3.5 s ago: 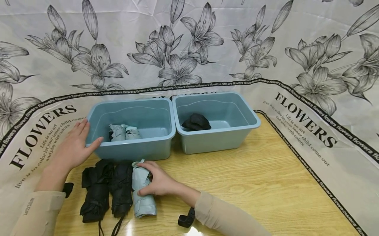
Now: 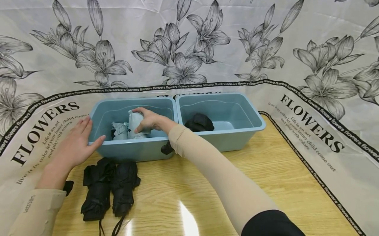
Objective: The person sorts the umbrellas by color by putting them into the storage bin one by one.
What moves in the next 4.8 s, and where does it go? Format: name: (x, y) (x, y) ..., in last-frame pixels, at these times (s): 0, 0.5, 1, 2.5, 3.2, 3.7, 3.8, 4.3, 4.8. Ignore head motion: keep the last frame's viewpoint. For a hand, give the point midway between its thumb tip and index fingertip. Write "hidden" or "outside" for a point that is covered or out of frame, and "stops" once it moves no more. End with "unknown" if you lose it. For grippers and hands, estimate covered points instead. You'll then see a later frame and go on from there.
light blue folded umbrella: (137, 126) (136, 129) (144, 132) (150, 130) stops
right hand: (140, 121) (142, 127) (147, 130) (147, 147) (135, 173) (126, 174) (125, 174) (123, 175) (127, 176)

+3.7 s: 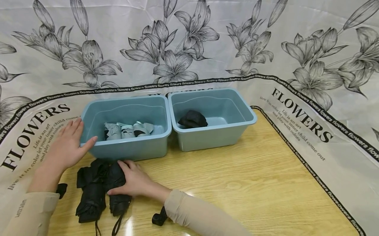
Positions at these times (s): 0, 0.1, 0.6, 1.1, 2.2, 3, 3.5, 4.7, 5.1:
black folded umbrella: (118, 187) (118, 187) (117, 187) (121, 187) (152, 172) (207, 115) (225, 94) (207, 115) (206, 117)
right hand: (121, 174) (119, 174) (117, 176) (121, 176) (154, 158) (214, 102) (232, 83) (210, 112) (210, 115)

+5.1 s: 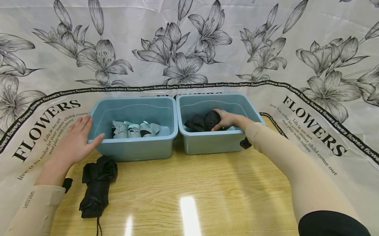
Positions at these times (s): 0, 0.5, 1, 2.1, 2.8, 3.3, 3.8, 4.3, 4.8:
right hand: (217, 119) (219, 120) (218, 113) (179, 137) (121, 185) (105, 191) (98, 191) (95, 194) (96, 195)

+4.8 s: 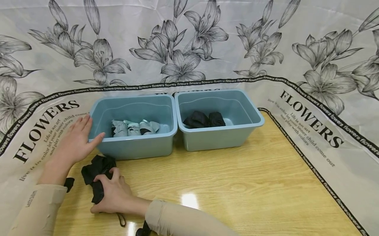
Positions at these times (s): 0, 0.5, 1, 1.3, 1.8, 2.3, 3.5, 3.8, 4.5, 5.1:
black folded umbrella: (100, 184) (105, 183) (116, 182) (123, 182) (137, 176) (155, 155) (223, 104) (231, 102) (229, 111) (226, 114)
right hand: (98, 193) (105, 191) (119, 188) (129, 189) (145, 184) (166, 165) (228, 109) (235, 105) (231, 109) (229, 115)

